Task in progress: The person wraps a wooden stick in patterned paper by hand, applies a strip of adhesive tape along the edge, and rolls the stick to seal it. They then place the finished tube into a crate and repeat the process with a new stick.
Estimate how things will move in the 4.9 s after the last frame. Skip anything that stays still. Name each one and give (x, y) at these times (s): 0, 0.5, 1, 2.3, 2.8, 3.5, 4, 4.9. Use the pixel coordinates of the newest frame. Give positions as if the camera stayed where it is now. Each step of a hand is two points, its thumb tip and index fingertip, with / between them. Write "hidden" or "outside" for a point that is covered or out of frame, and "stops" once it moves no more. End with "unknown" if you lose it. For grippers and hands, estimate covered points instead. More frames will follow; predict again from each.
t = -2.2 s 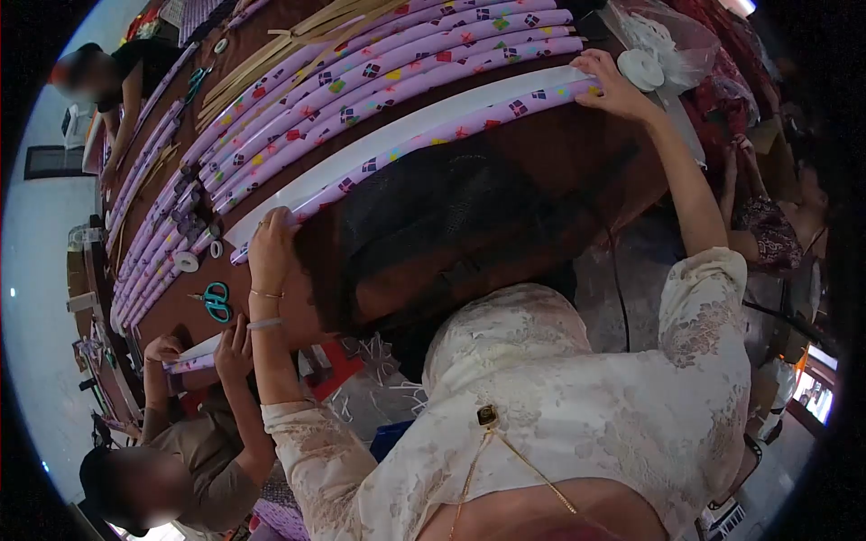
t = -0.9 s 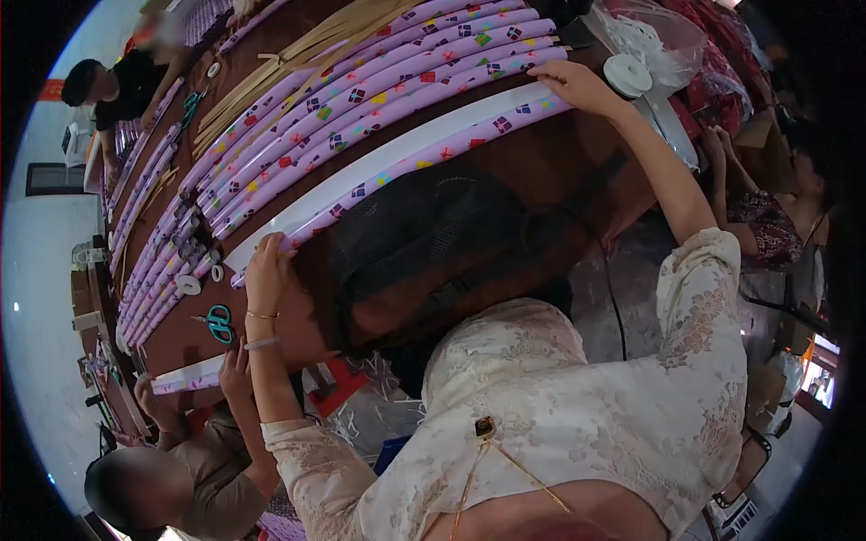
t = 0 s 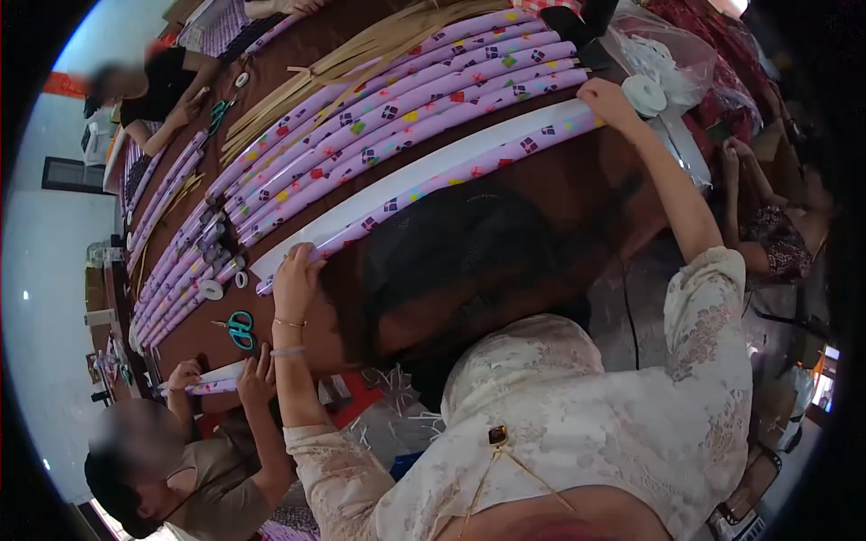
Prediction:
partly rolled purple patterned paper: (417, 183) (415, 182) (412, 182) (374, 202) (359, 217) (356, 218) (372, 211) (373, 207)
long tan strip: hidden hidden hidden hidden hidden (320, 12) (565, 25) hidden
right hand: (583, 94)/(581, 93) (605, 104)/(596, 94) (586, 101)/(575, 99) (557, 139)/(549, 121) (359, 74)/(359, 66) outside (582, 191)/(581, 151) outside

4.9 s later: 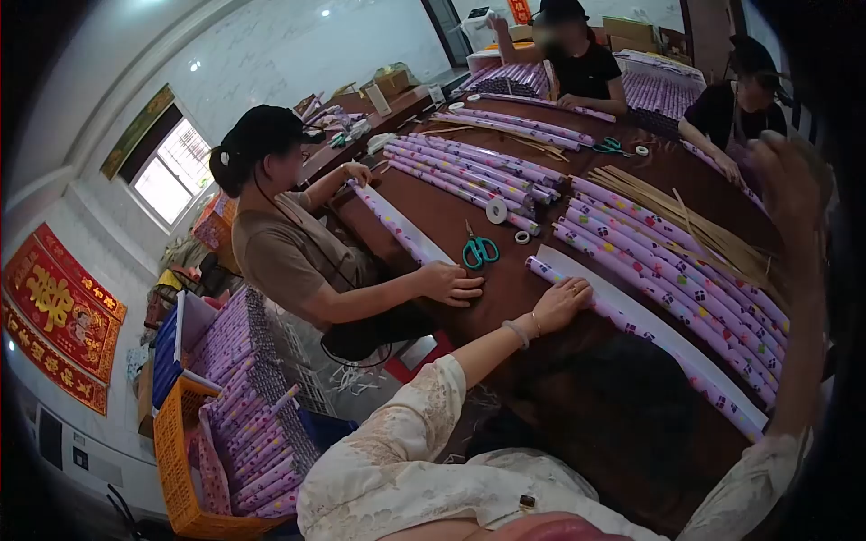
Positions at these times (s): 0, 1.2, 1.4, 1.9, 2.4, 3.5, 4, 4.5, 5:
long tan strip: hidden (721, 343) (717, 357) (700, 491) (700, 456) hidden (705, 506) (650, 387) (662, 371)

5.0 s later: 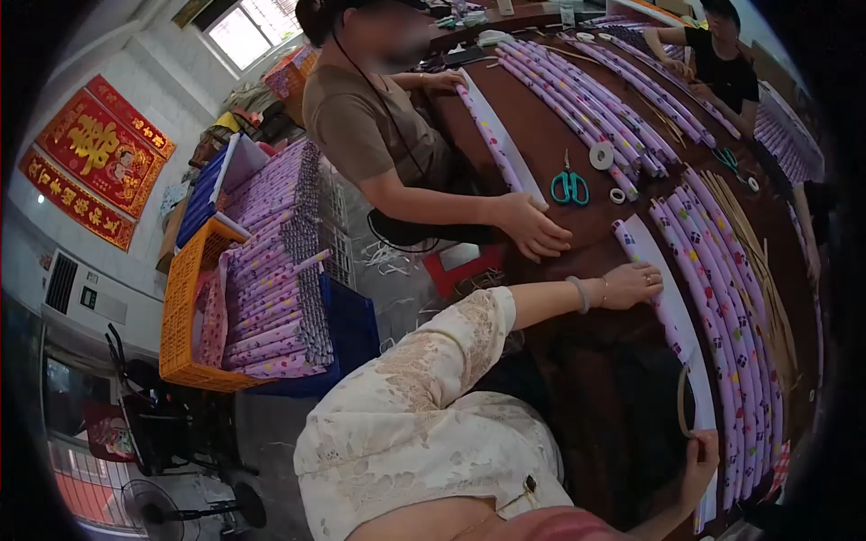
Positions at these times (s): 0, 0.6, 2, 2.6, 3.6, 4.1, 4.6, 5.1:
partly rolled purple patterned paper: (683, 338) (688, 344) (691, 361) (688, 366) (689, 368) (688, 369) (690, 370) (687, 392)
long tan strip: (682, 413) (702, 401) (668, 417) (652, 430) (658, 427) (652, 438) (652, 438) (645, 439)
right hand: (694, 437)/(691, 439) (704, 433)/(698, 437) (672, 439)/(670, 436) (669, 448)/(667, 445) (670, 455)/(669, 452) (674, 456)/(673, 460) (676, 458)/(673, 461) (666, 456)/(664, 461)

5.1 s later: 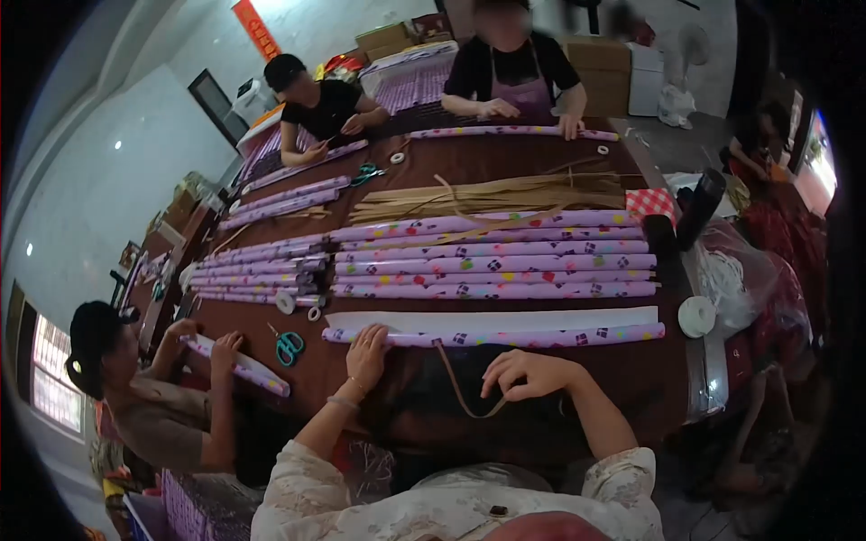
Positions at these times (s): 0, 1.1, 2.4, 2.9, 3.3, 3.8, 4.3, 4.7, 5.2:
partly rolled purple patterned paper: (494, 333) (433, 332) (429, 334) (436, 333) (467, 331) (483, 333) (458, 325) (460, 325) (471, 329)
long tan strip: (476, 415) (495, 394) (430, 474) (508, 453) (543, 456) hidden hidden hidden (513, 481)
right hand: (510, 397)/(520, 396) (514, 359)/(519, 366) (444, 480)/(447, 466) (413, 478)/(415, 474) (468, 471)/(469, 467) (548, 458)/(559, 459) (553, 438)/(555, 438) (548, 460)/(554, 463) (544, 488)/(533, 486)

